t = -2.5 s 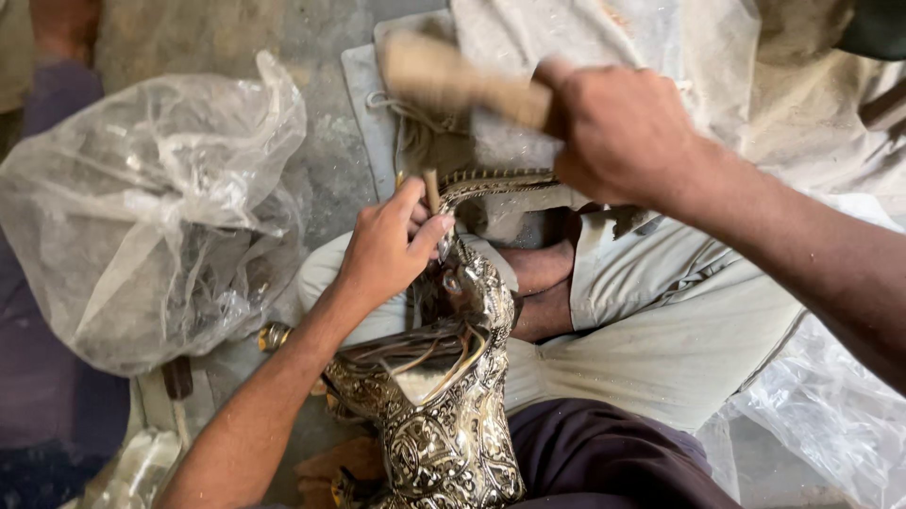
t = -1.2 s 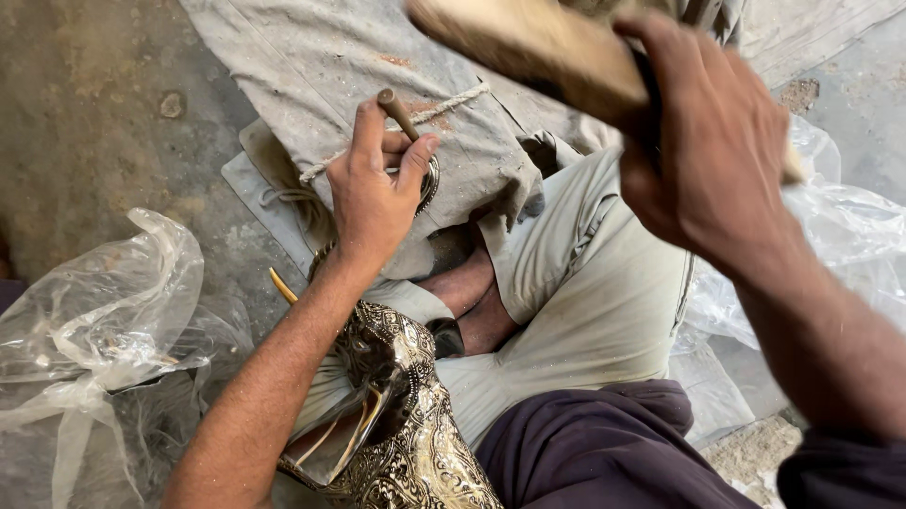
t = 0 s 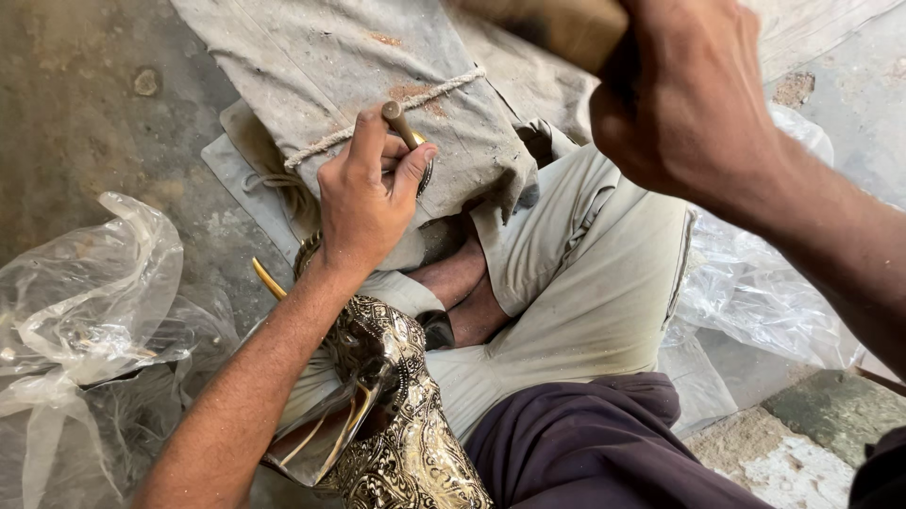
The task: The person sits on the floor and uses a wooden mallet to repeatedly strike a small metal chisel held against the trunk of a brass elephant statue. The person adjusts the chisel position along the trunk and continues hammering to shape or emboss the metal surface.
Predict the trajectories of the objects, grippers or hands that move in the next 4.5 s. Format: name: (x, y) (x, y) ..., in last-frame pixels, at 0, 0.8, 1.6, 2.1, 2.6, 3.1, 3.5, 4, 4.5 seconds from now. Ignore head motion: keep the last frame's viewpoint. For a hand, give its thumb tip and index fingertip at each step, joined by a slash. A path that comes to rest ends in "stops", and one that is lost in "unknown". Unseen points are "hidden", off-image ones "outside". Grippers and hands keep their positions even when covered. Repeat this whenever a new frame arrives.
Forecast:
wooden mallet: (573, 28) (621, 109) (611, 168) (553, 161) (577, 143) (563, 144) (557, 134) (547, 173) (550, 197)
small metal chisel: (406, 133) (419, 161) (421, 180) (427, 170) (421, 172) (422, 190) (411, 192) (394, 196) (389, 213)
left hand: (432, 146)/(400, 128) (439, 171)/(417, 141) (433, 186)/(420, 149) (433, 195)/(424, 162) (431, 196)/(422, 164) (426, 205)/(418, 177) (422, 209)/(410, 180) (404, 211)/(395, 186) (403, 216)/(390, 192)
right hand: (624, 52)/(591, 11) (639, 102)/(608, 74) (612, 166)/(610, 124) (604, 196)/(595, 142) (598, 173)/(602, 113) (600, 148)/(589, 116) (597, 156)/(593, 107) (577, 187)/(578, 140) (563, 190)/(560, 161)

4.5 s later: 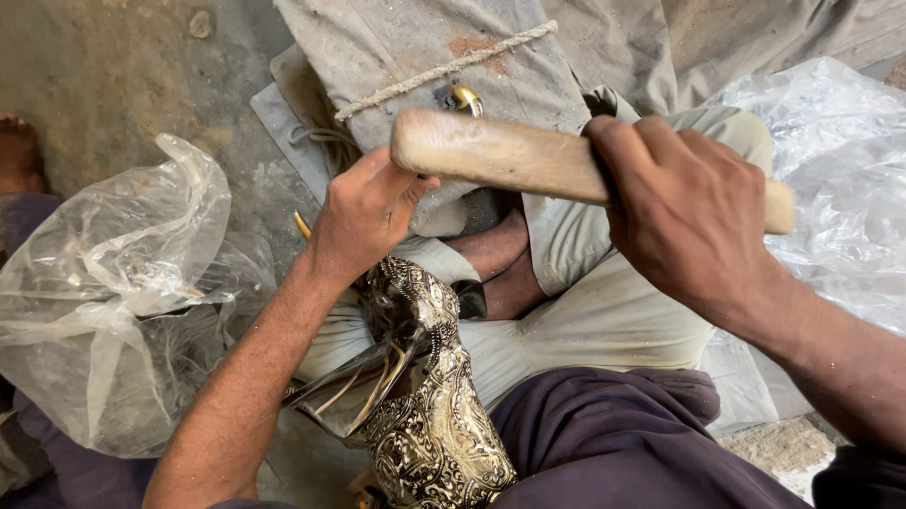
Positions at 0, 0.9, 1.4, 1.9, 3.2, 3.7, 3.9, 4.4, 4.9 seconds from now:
wooden mallet: (592, 171) (545, 186) (583, 169) (568, 165) (568, 151) (539, 152) (555, 151) (516, 157) (532, 174)
small metal chisel: (420, 178) hidden hidden hidden hidden hidden hidden (373, 215) hidden
left hand: (434, 181)/(423, 156) (413, 195)/(412, 175) (408, 195)/(401, 182) (398, 195)/(396, 181) (389, 207)/(381, 171) (391, 209)/(383, 187) (384, 207)/(382, 192) (377, 214)/(378, 200) (383, 218)/(365, 189)
right hand: (606, 164)/(607, 131) (563, 201)/(566, 134) (604, 150)/(565, 125) (593, 146)/(563, 119) (553, 134)/(534, 119) (544, 125)/(522, 106) (544, 138)/(530, 127) (554, 139)/(540, 116) (547, 152)/(528, 133)

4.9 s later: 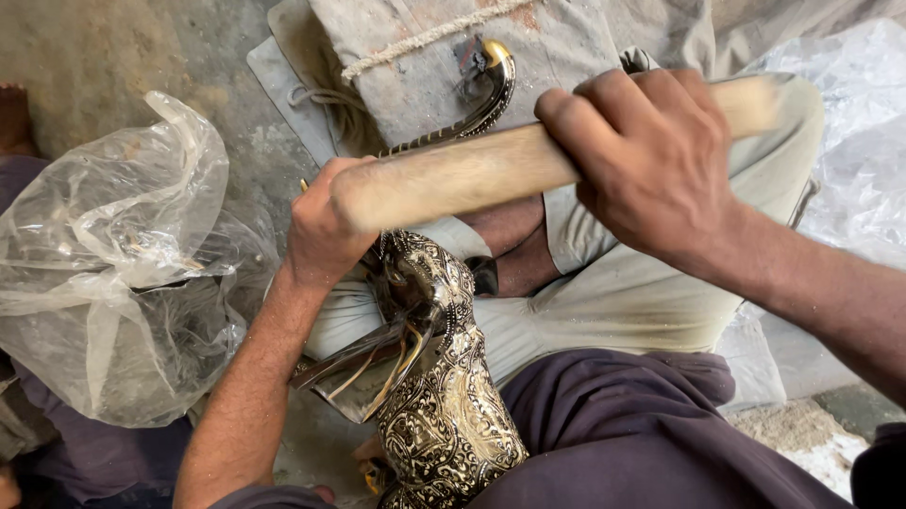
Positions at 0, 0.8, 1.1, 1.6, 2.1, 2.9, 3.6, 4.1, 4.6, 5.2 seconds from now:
wooden mallet: (555, 153) (501, 191) (537, 167) (564, 172) (521, 161) (534, 153) (425, 139) (802, 126) (788, 167) (738, 114)
small metal chisel: hidden hidden hidden hidden hidden hidden hidden (200, 327) (339, 257) (325, 237)
left hand: (384, 193)/(367, 161) (375, 194)/(375, 177) (375, 192)/(365, 170) (375, 195)/(364, 173) (374, 193)/(364, 177) (376, 196)/(358, 183) (374, 192)/(358, 185) (221, 312)/(193, 310) (348, 270)/(340, 244) (350, 244)/(333, 227)
right hand: (572, 128)/(555, 107) (537, 165)/(512, 122) (556, 162)/(517, 119) (554, 169)/(518, 122) (543, 155)/(513, 111) (534, 149)/(483, 99) (476, 185)/(482, 79) (737, 150)/(758, 133) (738, 150)/(755, 119) (690, 161)/(723, 137)

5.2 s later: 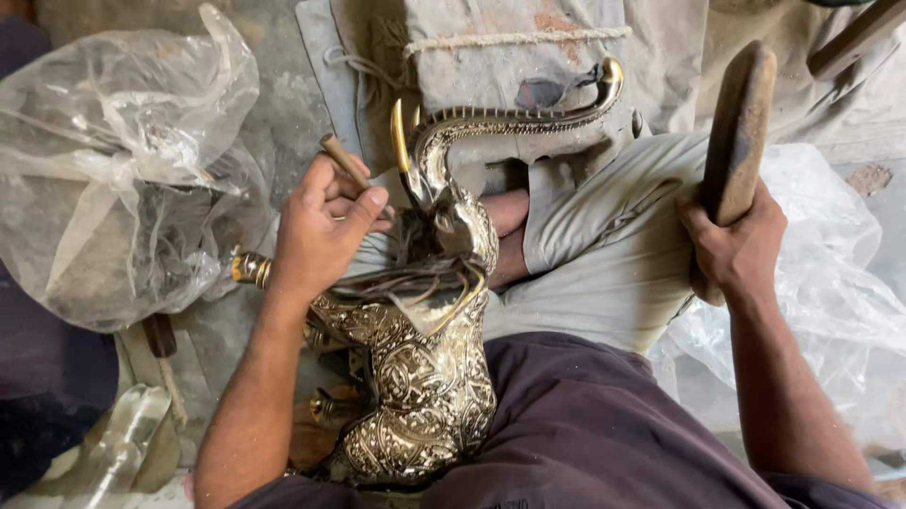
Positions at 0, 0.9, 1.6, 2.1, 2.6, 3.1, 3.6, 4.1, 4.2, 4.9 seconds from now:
wooden mallet: (732, 167) (614, 99) (616, 106) (632, 99) (592, 97) (570, 76) (606, 61) (512, 41) (603, 64) (593, 65)
small metal chisel: (357, 174) (439, 119) hidden hidden hidden hidden (420, 137) (416, 132) (420, 134) (419, 144)
left hand: (379, 187)/(366, 168) (452, 136)/(441, 102) (446, 138)/(430, 120) (442, 135)/(422, 128) (442, 140)/(422, 131) (442, 140)/(421, 136) (436, 146)/(422, 143) (440, 146)/(420, 138) (440, 141)/(419, 136) (439, 153)/(419, 149)
right hand: (686, 197)/(715, 184) (634, 165)/(658, 91) (628, 106)/(601, 59) (612, 95)/(611, 59) (619, 102)/(592, 47) (590, 93)/(585, 40) (570, 84)/(595, 35) (570, 72)/(572, 21) (579, 78)/(598, 46) (570, 67)/(586, 37)

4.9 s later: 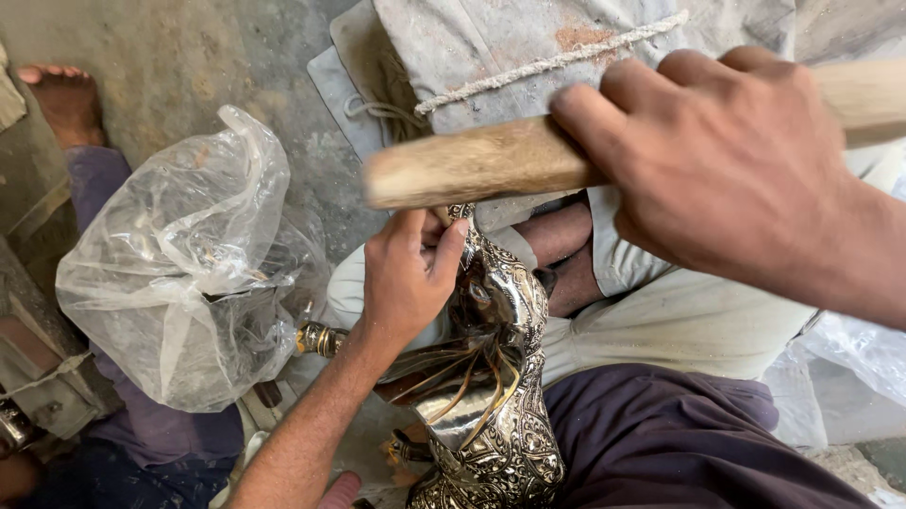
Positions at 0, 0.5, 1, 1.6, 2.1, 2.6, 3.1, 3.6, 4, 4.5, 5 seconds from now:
wooden mallet: (623, 139) (536, 125) (544, 137) (670, 176) (614, 171) (623, 133) (632, 224) (616, 171) (642, 203) (626, 212) (631, 114)
small metal chisel: (442, 216) (443, 212) (448, 213) (377, 203) (467, 212) (459, 198) (470, 207) (470, 199) (460, 206) (456, 214) (443, 207)
left hand: (464, 223)/(442, 219) (463, 226)/(447, 219) (467, 229)/(451, 222) (405, 205)/(386, 187) (478, 229)/(461, 196) (476, 221)/(451, 199) (480, 224)/(461, 202) (481, 227)/(455, 210) (475, 226)/(448, 213) (469, 228)/(444, 215) (460, 227)/(432, 221)
right hand: (595, 143)/(609, 107) (615, 161)/(606, 100) (615, 153)/(612, 131) (690, 248)/(719, 176) (647, 265)/(661, 178) (659, 236)/(684, 143) (659, 238)/(659, 176) (651, 231)/(663, 170) (667, 240)/(648, 169) (647, 227)/(631, 169) (648, 232)/(699, 125)

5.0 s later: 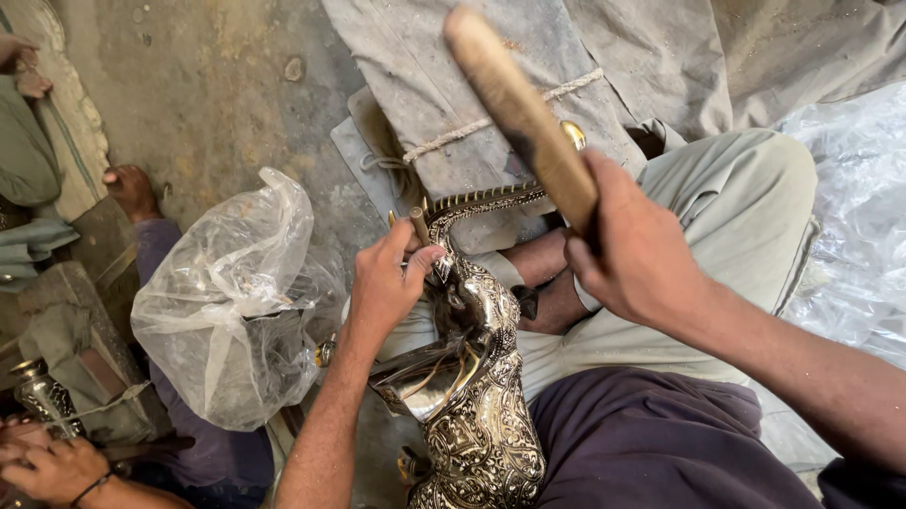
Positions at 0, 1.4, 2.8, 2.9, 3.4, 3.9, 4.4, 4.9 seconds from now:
wooden mallet: (541, 141) (563, 208) (532, 189) (571, 204) (576, 194) (555, 208) (564, 216) (530, 187)
left hand: (439, 249)/(415, 245) (444, 250)/(422, 244) (447, 255)/(426, 258) (449, 255)/(429, 249) (442, 253)/(425, 251) (445, 258)/(427, 259) (449, 259)/(428, 261) (452, 259)/(436, 259)
right hand: (578, 236)/(593, 143) (584, 222)/(560, 173) (580, 202)/(565, 152) (582, 214)/(560, 171) (581, 200)/(561, 162) (566, 217)/(548, 166) (570, 222)/(555, 179) (550, 203)/(545, 148)

